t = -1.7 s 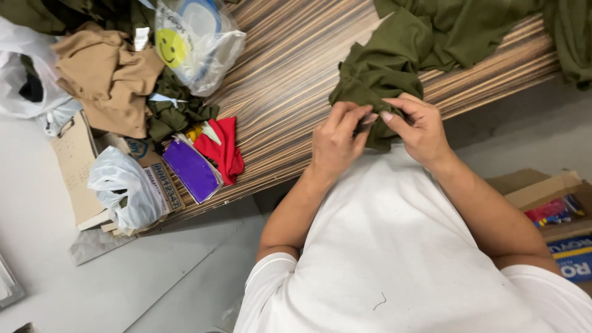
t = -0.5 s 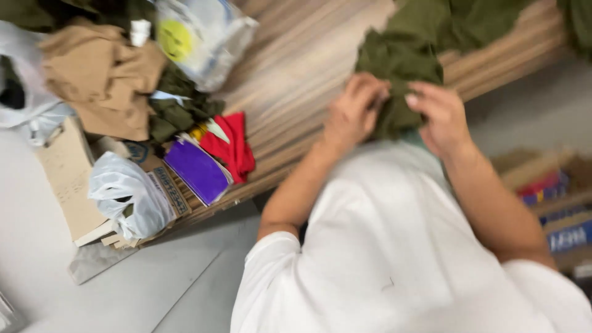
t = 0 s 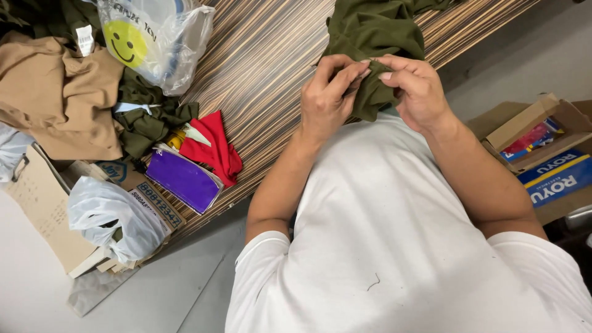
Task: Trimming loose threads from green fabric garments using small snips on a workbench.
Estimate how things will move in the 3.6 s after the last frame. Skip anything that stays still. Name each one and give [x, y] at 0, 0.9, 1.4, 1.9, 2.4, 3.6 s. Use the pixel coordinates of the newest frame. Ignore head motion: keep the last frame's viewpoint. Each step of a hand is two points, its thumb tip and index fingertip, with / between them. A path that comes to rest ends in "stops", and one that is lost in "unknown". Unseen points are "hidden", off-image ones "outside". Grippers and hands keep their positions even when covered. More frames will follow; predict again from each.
olive green T-shirt: [375, 46] [371, 49] [371, 52] [367, 51] [363, 42] [445, 50]
blue-handled thread snips: [356, 79] hidden hidden [266, 64] hidden [252, 105]
left hand: [360, 69]/[365, 61] [323, 47]/[331, 50] [349, 59]/[352, 50] [281, 60]/[265, 53] [314, 87]/[320, 62] [450, 61]/outside
right hand: [384, 75]/[368, 63] [371, 65]/[366, 65] [452, 13]/[442, 23] unknown

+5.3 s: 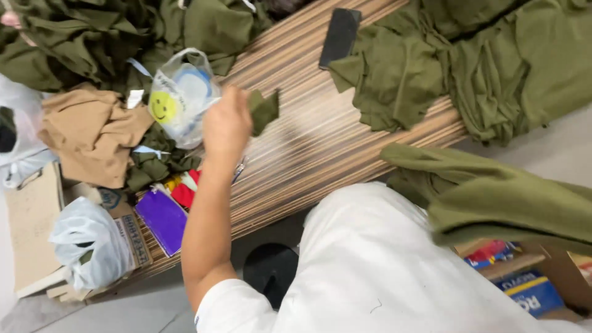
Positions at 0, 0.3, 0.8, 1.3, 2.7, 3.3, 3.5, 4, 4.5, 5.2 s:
olive green T-shirt: hidden hidden [502, 227] [371, 181] [321, 164] [444, 252] [488, 268] [555, 287] [578, 252] [568, 264]
olive green sleeve piece: [263, 111] [310, 115] [393, 104] stops
left hand: [245, 97]/[240, 105] [316, 67]/[309, 62] [392, 188]/[423, 176] [226, 111]/[222, 111] [285, 197]/[289, 199] [455, 316]/[444, 297] [499, 275]/[484, 273] [548, 286]/[540, 290] [580, 245]/[577, 240] [474, 222]/[471, 202]

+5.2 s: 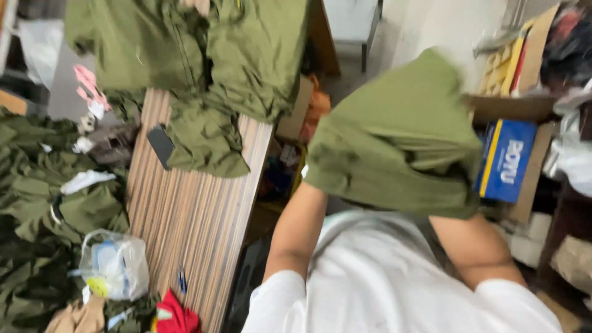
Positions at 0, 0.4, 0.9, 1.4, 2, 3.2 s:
olive green T-shirt: [398, 148] [381, 141] [399, 153] [412, 160] [343, 162] [380, 181]
left hand: [293, 193]/[282, 182] [325, 119]/[305, 109] [307, 108]/[282, 101] [327, 133]/[323, 139] [260, 176]/[266, 173] [263, 163]/[280, 150]
right hand: [346, 194]/[345, 192] [385, 209]/[384, 200] [413, 217]/[415, 201] [353, 159]/[361, 143] [407, 126]/[407, 119] [564, 204]/[526, 177]

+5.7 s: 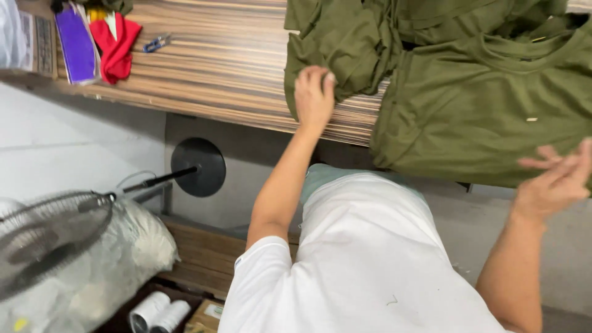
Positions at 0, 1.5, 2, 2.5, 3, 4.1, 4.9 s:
olive green sleeve piece: [310, 79] [302, 85] [237, 72] [245, 86] [240, 75] [224, 94] [213, 97]
left hand: [332, 77]/[328, 71] outside [234, 54]/[255, 69] [212, 69]/[215, 60] [206, 60]/[212, 60] [207, 61]/[203, 67] [194, 53]/[196, 67]
right hand: [569, 157]/[559, 148] [325, 86]/[332, 82] [246, 50]/[251, 53] [246, 81]/[253, 80] [230, 103]/[240, 98] [256, 102]/[250, 104] [260, 107]/[240, 103]

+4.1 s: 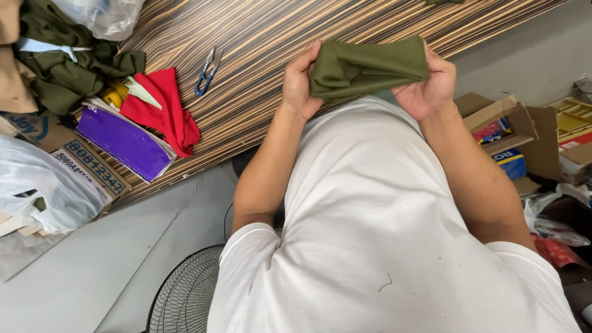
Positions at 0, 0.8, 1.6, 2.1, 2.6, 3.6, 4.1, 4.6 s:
olive green sleeve piece: [368, 68] [381, 81] [391, 54] [369, 34] [366, 7] outside [309, 42] [312, 42]
left hand: [319, 43]/[320, 54] [326, 41]/[342, 57] [353, 55]/[357, 47] [330, 26]/[316, 19] outside outside [279, 50]/[262, 42] [283, 61]/[273, 60]
right hand: [418, 48]/[414, 55] [450, 47]/[424, 62] [411, 80]/[390, 39] [392, 53]/[398, 17] [419, 29]/outside [384, 10]/outside [358, 24]/[352, 9] outside

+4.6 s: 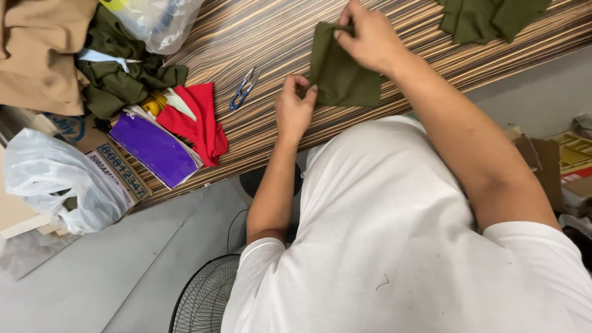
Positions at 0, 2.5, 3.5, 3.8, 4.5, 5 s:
olive green sleeve piece: [342, 72] [292, 51] stops
olive green sleeve piece: hidden hidden [351, 62] [349, 60] [339, 84] [374, 72]
left hand: [314, 88]/[305, 86] [345, 60]/[331, 35] [318, 77]/[315, 78] [316, 81]/[312, 84] [312, 90]/[302, 97] [359, 78]/[359, 63]

